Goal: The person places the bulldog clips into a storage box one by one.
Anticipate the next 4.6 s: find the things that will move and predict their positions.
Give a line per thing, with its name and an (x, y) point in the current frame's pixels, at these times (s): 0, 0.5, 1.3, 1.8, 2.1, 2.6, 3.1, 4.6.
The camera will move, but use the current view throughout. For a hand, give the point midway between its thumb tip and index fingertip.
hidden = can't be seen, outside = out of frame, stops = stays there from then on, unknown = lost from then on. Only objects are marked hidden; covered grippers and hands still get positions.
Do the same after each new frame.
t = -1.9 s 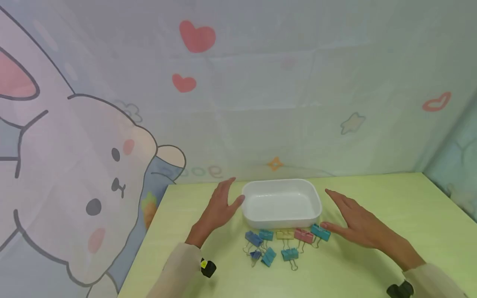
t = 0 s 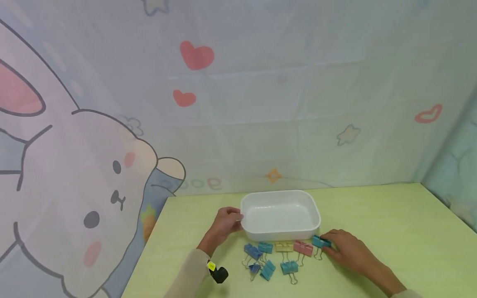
teal binder clip: (321, 243) (328, 238) (314, 204) (288, 201) (282, 200) (279, 226) stops
right hand: (313, 238) (321, 234) (308, 203) (285, 199) (279, 197) (282, 198) (298, 214) (301, 246)

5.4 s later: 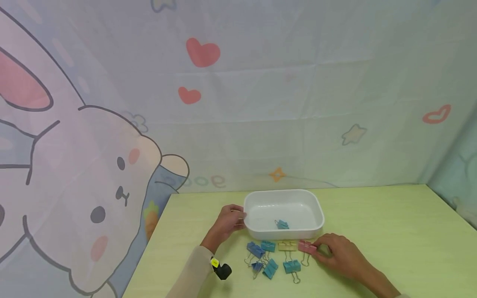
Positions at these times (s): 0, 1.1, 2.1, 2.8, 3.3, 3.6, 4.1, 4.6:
pink binder clip: (307, 248) (305, 248) (296, 219) (285, 190) (284, 181) (283, 181) (277, 211) (277, 211)
right hand: (305, 245) (305, 245) (298, 218) (288, 190) (286, 181) (285, 180) (291, 182) (291, 205)

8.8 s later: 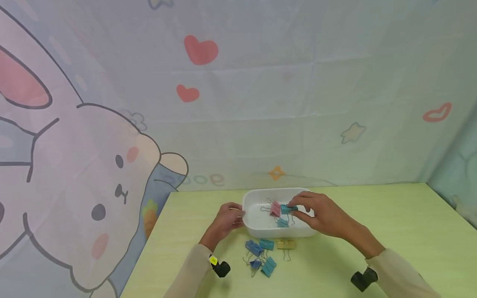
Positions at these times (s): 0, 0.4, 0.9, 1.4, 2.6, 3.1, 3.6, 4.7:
teal binder clip: (288, 209) (287, 195) (288, 187) (295, 216) stops
right hand: (286, 208) (285, 195) (284, 187) (285, 187) (282, 239) (278, 240) (280, 242) (283, 243)

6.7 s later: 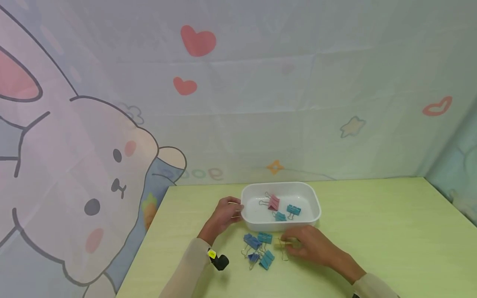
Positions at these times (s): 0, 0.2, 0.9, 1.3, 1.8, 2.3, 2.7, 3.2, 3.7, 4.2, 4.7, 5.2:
yellow binder clip: (282, 243) (279, 239) (272, 207) (266, 190) (264, 181) (264, 181) (268, 197) (260, 205) stops
right hand: (279, 239) (276, 237) (271, 205) (266, 189) (263, 182) (264, 181) (263, 181) (265, 191) (266, 218) (265, 231) (262, 232) (263, 236)

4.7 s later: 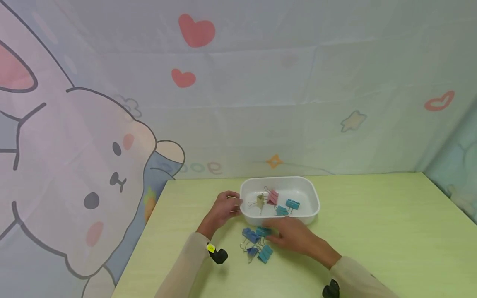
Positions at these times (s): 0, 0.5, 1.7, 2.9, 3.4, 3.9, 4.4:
teal binder clip: (263, 232) (264, 233) (266, 232) (270, 174) (270, 172) (270, 209) (270, 209)
right hand: (261, 228) (262, 231) (263, 229) (268, 177) (268, 174) (264, 183) (265, 216)

